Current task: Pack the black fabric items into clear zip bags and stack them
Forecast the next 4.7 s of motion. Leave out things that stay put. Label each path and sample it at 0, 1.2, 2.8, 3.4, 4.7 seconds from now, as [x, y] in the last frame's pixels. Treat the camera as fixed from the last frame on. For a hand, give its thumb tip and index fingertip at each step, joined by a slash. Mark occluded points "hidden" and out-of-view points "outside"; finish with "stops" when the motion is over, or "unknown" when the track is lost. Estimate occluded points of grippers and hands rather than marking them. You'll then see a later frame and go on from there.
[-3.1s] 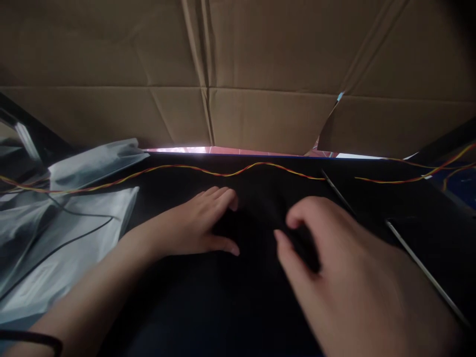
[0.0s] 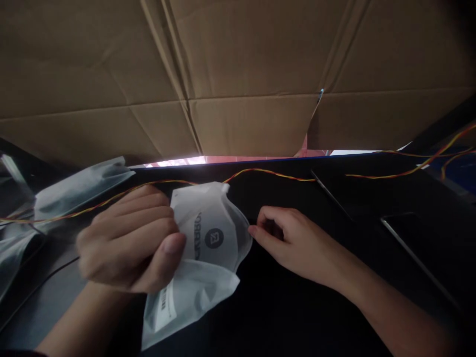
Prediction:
black fabric garment: [249, 278] [240, 257] [213, 285] [220, 283] [221, 293]
clear zip bag with barcode label: [197, 263] [199, 276] [209, 285] [225, 278] [220, 298]
left hand: [184, 244]/[171, 259] [224, 230]/[210, 253] [227, 337]/[259, 216] [251, 322]/[267, 211] [247, 227]/[249, 225]
right hand: [256, 228]/[267, 240] [242, 291]/[234, 268] [215, 318]/[210, 285] [226, 301]/[215, 266] [248, 221]/[248, 230]

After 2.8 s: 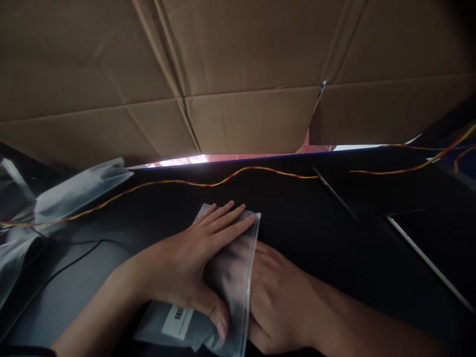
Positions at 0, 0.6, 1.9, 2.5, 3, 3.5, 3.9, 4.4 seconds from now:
black fabric garment: [212, 288] [219, 285] [221, 295] [202, 246] [154, 262] [72, 288] stops
clear zip bag with barcode label: [208, 288] [224, 281] [221, 299] [193, 256] [149, 267] [71, 286] stops
left hand: [225, 343]/[257, 217] [249, 328]/[265, 211] [245, 229]/[247, 226] [206, 214]/[195, 184] unknown
right hand: [212, 325]/[208, 290] [223, 307]/[212, 270] [247, 223]/[247, 232] [240, 304]/[252, 317] [246, 232]/[256, 248] [255, 229]/[260, 240] [240, 263]/[244, 204] [245, 279]/[243, 203]

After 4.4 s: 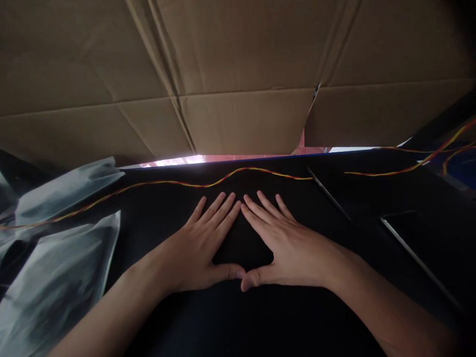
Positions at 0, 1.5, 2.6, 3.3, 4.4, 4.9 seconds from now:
black fabric garment: [59, 286] [130, 284] [199, 270] [195, 265] [208, 238] [217, 267]
clear zip bag with barcode label: [58, 285] [130, 283] [191, 278] [183, 273] [199, 238] [215, 269]
left hand: [244, 279]/[244, 205] outside/[188, 299] [215, 242]/[224, 199] [212, 243]/[220, 202] [201, 283]/[201, 304] unknown
right hand: [237, 283]/[238, 204] [233, 278]/[238, 211] [210, 320]/[219, 314] [215, 305]/[211, 312] [227, 269]/[227, 280] [252, 220]/[249, 231]

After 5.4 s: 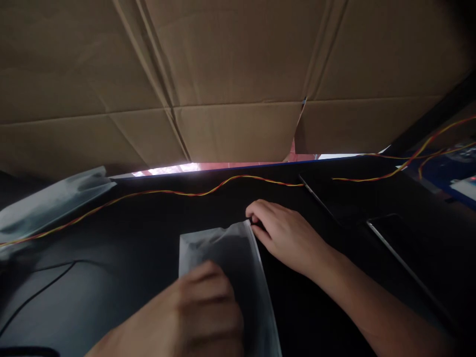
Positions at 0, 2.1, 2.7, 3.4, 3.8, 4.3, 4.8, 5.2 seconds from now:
black fabric garment: [227, 273] [241, 262] [230, 267] [231, 270] [231, 271] [237, 280] [241, 281] [241, 291]
clear zip bag with barcode label: [227, 278] [71, 270] stops
left hand: [230, 349]/outside [187, 265]/[175, 264] [210, 300]/[219, 232] [192, 268]/[209, 250] [190, 241]/[205, 240] [179, 352]/[215, 241] outside/[179, 329] [182, 336]/[175, 324]
right hand: [256, 224]/[251, 224] [264, 235]/[252, 212] [287, 231]/[265, 230] [275, 232]/[277, 239] [261, 232]/[262, 233] [291, 323]/[247, 241] [316, 333]/[317, 325] [298, 236]/[320, 249]

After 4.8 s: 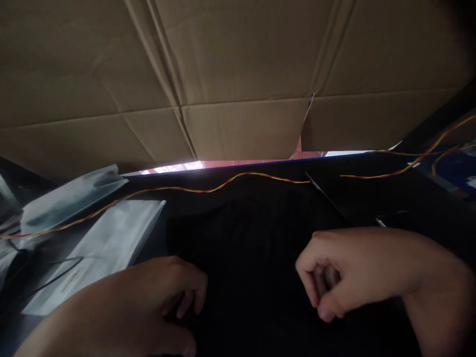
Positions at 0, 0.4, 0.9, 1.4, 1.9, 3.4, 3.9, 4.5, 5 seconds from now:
black fabric garment: [249, 273] [250, 277] [252, 275] [241, 273] [251, 282] [262, 286] [265, 276] [269, 265] [275, 258]
left hand: [180, 345]/[190, 317] [193, 322]/[186, 311] [190, 311]/[189, 302] [188, 218]/[193, 209] [191, 272]/[192, 268] [185, 340]/[188, 310] unknown
right hand: [324, 323]/[325, 315] [305, 231]/[327, 245] [298, 229]/[306, 236] [266, 206]/[252, 187] [278, 230]/[279, 233] [348, 298]/[332, 249] unknown

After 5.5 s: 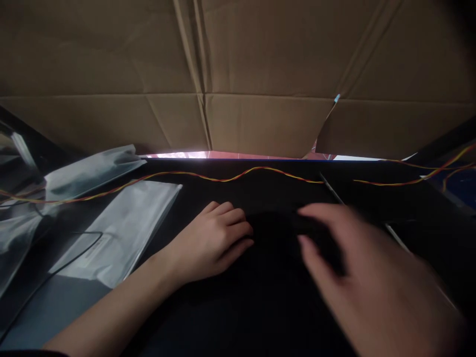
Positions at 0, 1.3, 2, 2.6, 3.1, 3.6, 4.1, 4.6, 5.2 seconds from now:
black fabric garment: [271, 243] [270, 252] [245, 255] [258, 257] [258, 257] [258, 257] [258, 257] [258, 257] [257, 243]
clear zip bag with barcode label: [119, 231] [119, 231] [119, 231] [119, 231] [152, 252] [236, 239] [240, 243] [188, 260] [180, 258]
left hand: [249, 240]/[248, 240] [260, 265]/[272, 242] [226, 206]/[235, 207] [235, 232]/[242, 208] [203, 219]/[173, 233] [246, 206]/[226, 231] [245, 243]/[262, 226] [206, 220]/[184, 232] [206, 211]/[193, 224]
right hand: [305, 245]/[296, 216] [308, 248]/[313, 246] [278, 255]/[260, 260] [284, 184]/[277, 193] [279, 198]/[272, 204] [261, 224]/[249, 227] [272, 218]/[254, 229] [265, 239]/[261, 198] [261, 250]/[241, 251]

